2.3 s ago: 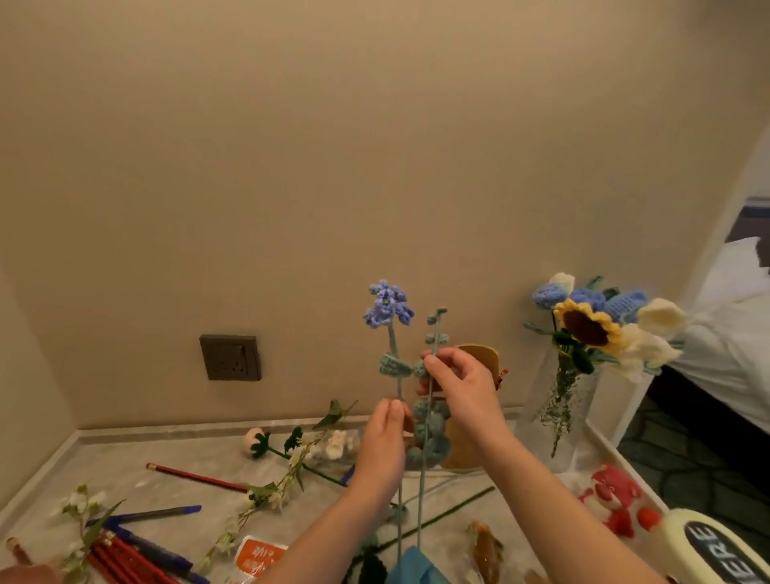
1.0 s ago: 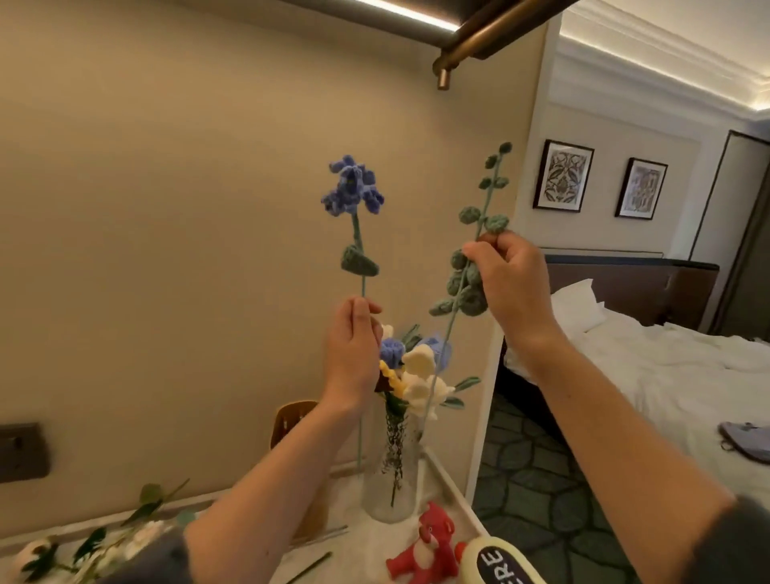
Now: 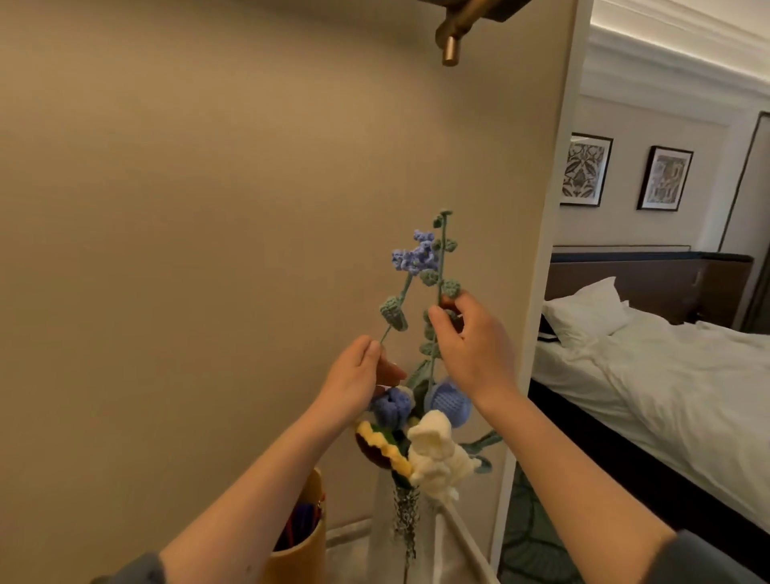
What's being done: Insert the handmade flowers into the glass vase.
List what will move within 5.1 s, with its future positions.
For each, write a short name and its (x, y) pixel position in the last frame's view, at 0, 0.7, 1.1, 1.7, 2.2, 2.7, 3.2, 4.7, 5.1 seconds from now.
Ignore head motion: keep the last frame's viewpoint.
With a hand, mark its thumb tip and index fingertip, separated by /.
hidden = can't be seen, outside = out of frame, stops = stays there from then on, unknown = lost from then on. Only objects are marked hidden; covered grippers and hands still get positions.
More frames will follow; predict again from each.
blue crochet flower sprig: (411, 272) (396, 273) (387, 263) (376, 224) (259, 277) (404, 390) (523, 404) (541, 374) (547, 379)
slim crochet eucalyptus stem: (436, 325) (427, 359) (425, 382) (428, 391) stops
left hand: (373, 340)/(381, 362) (369, 346)/(379, 366) (364, 339)/(377, 358) (350, 325)/(371, 355) (295, 425)/(323, 436) (403, 509)/(389, 484) (439, 487)/(379, 457) (413, 480)/(390, 460) (398, 436)/(375, 416)
right hand: (434, 304)/(434, 318) (417, 361)/(425, 368) (420, 409)/(430, 409) (356, 311)/(358, 321) (311, 354)/(299, 371) (412, 437)/(394, 427) (505, 452)/(490, 438) (495, 409)/(489, 414) (489, 416)/(491, 401)

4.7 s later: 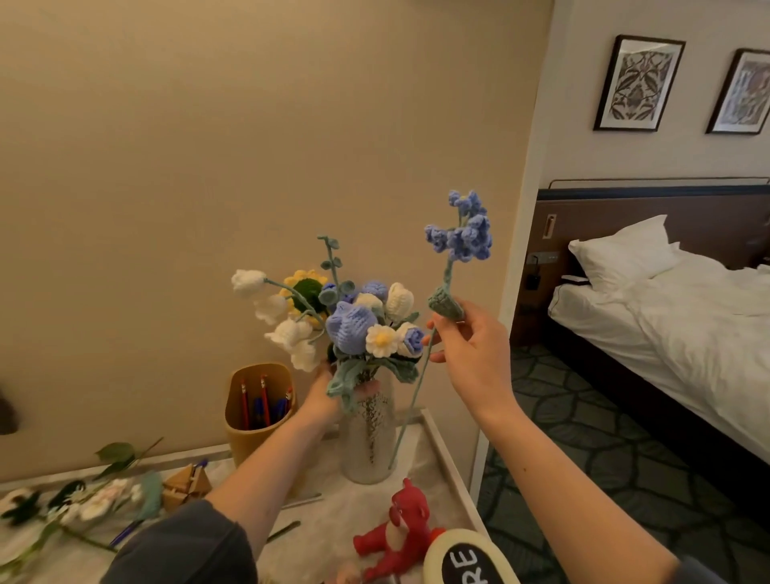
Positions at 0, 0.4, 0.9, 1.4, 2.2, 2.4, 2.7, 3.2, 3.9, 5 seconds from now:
blue crochet flower sprig: (454, 255) (453, 257) (449, 208) (390, 231) (413, 310) (417, 326) stops
white crochet flower sprig: (111, 499) (111, 499) (111, 499) (111, 499) (111, 499) (111, 499) (111, 499) (111, 499) (111, 499) (117, 431)
left hand: (379, 384)/(363, 368) (365, 344)/(347, 327) (375, 327)/(341, 308) (376, 322)/(340, 303) (366, 357)/(328, 331) (364, 376)/(323, 335) (359, 399)/(326, 365) (216, 451)/(218, 442) (13, 546)/(16, 532) (90, 499)/(104, 484)
right hand: (439, 310)/(427, 311) (429, 314)/(425, 296) (428, 261)/(419, 242) (397, 273)/(382, 269) unknown

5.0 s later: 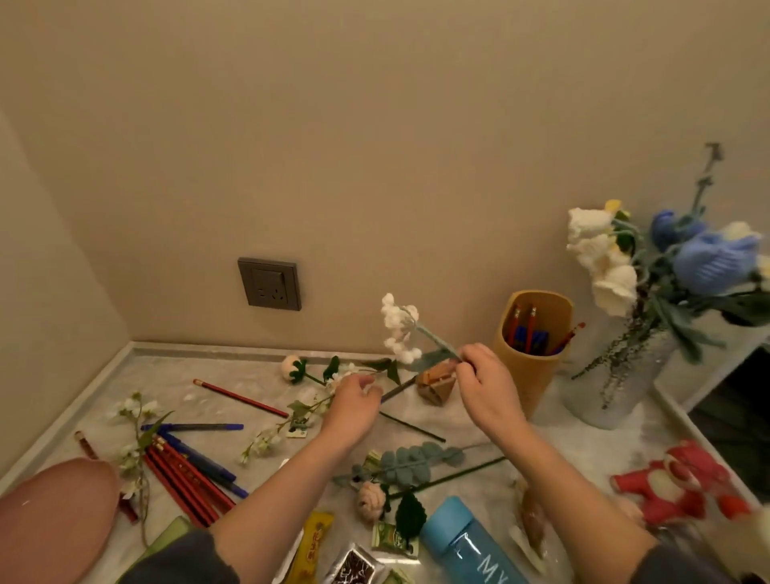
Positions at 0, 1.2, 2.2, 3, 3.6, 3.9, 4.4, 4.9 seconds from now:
white crochet flower sprig: (409, 329) outside outside (652, 135) (661, 170) (649, 171) stops
left hand: (377, 380)/(376, 370) outside (734, 33)/(735, 19) (693, 133)/(666, 126) (680, 191)/(647, 157) (683, 155)/(640, 122) (464, 182)/(473, 155) (289, 326)/(302, 306)
right hand: (457, 360)/(449, 372) outside (710, 74)/(699, 79) (675, 209)/(674, 214) (696, 199)/(724, 156) (694, 170)/(740, 117) (518, 216)/(542, 172) (355, 345)/(344, 339)

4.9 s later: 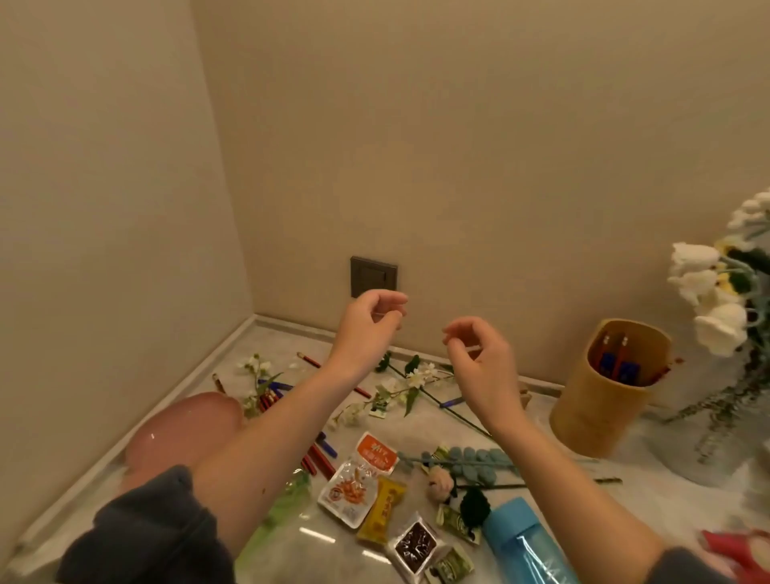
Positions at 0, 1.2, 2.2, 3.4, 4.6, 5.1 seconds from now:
pink crochet rose: (385, 362) (416, 378) (427, 315) (459, 256) outside outside
round-leaf crochet eucalyptus stem: (472, 464) (472, 464) (472, 464) (517, 394) outside outside
white blossom branch with leaves: (391, 395) (397, 357) (393, 363) stops
left hand: (395, 312)/(408, 298) (405, 358)/(412, 343) (476, 364)/(486, 367) (464, 326)/(487, 341) outside outside
right hand: (447, 337)/(440, 329) (452, 391)/(441, 387) (476, 380)/(465, 374) (530, 405)/(526, 401) outside outside

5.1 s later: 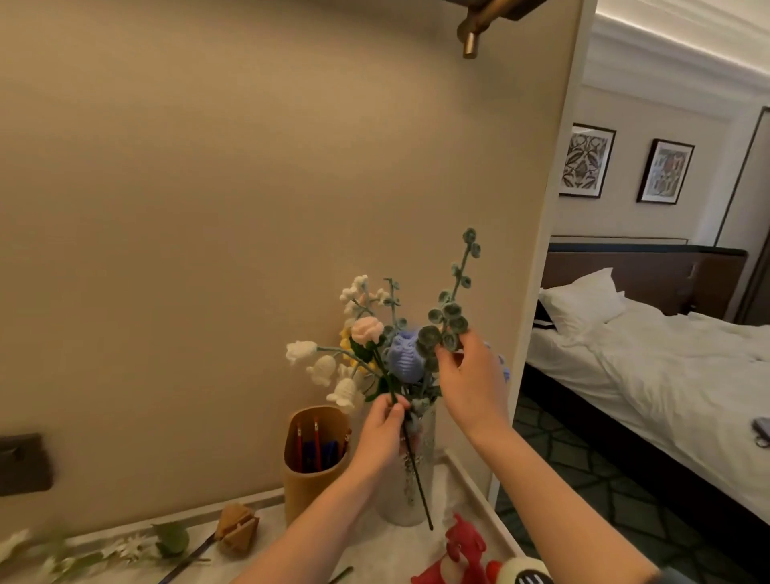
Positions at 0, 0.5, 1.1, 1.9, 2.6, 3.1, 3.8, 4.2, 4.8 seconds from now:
pink crochet rose: (369, 338) (367, 335) (338, 329) (333, 334) (340, 336) (389, 344) (554, 396) (532, 375) (541, 358)
round-leaf crochet eucalyptus stem: (444, 325) (437, 320) (443, 325) (440, 330) (420, 366) (391, 336) stops
left hand: (398, 405)/(410, 411) (395, 399)/(406, 406) (378, 385)/(392, 390) (378, 385)/(392, 388) (382, 395)/(393, 403) (392, 422)/(406, 430) (447, 457)/(453, 451) (441, 433)/(397, 405) (439, 413)/(409, 396)
right hand: (441, 342)/(437, 344) (438, 335)/(440, 342) (438, 340)/(434, 342) (439, 343)/(433, 344) (424, 389)/(425, 392) (422, 406)/(431, 389) (505, 428)/(495, 444) (492, 412)/(488, 428) (505, 395)/(505, 413)

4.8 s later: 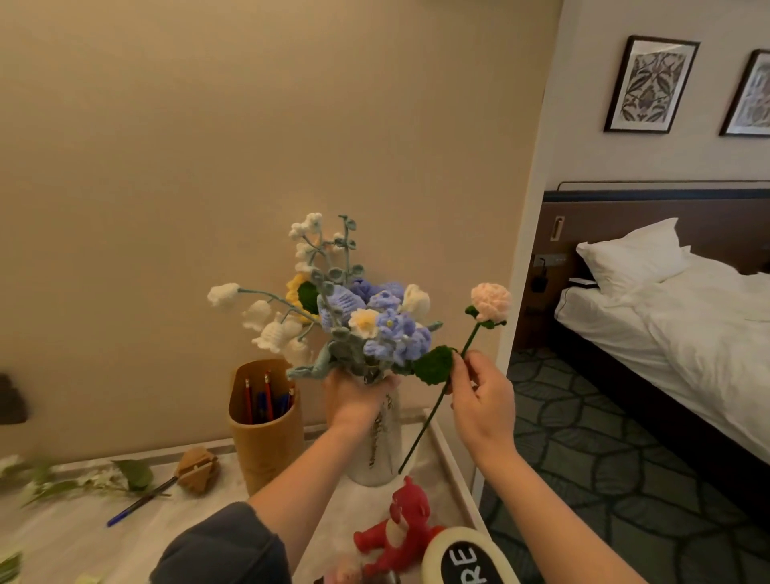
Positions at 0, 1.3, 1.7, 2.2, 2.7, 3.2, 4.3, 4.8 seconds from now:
pink crochet rose: (486, 312) (498, 168) (415, 240) (425, 323) (422, 312) stops
pink crochet rose: hidden hidden hidden hidden outside outside outside (20, 523)
glass vase with flowers: (373, 434) (388, 442) (388, 439) (387, 441) (388, 433) stops
left hand: (398, 371)/(369, 353) (401, 395)/(376, 360) (403, 381)/(373, 349) (387, 377)/(370, 346) (364, 413)/(345, 391) (162, 514)/(170, 494) outside/(81, 571) (29, 501)/(28, 500)
right hand: (455, 354)/(449, 375) (455, 232)/(440, 253) (403, 287)/(414, 318) (409, 356)/(413, 337) (416, 415)/(404, 413) (210, 507)/(183, 526) outside (103, 513)/(100, 509)

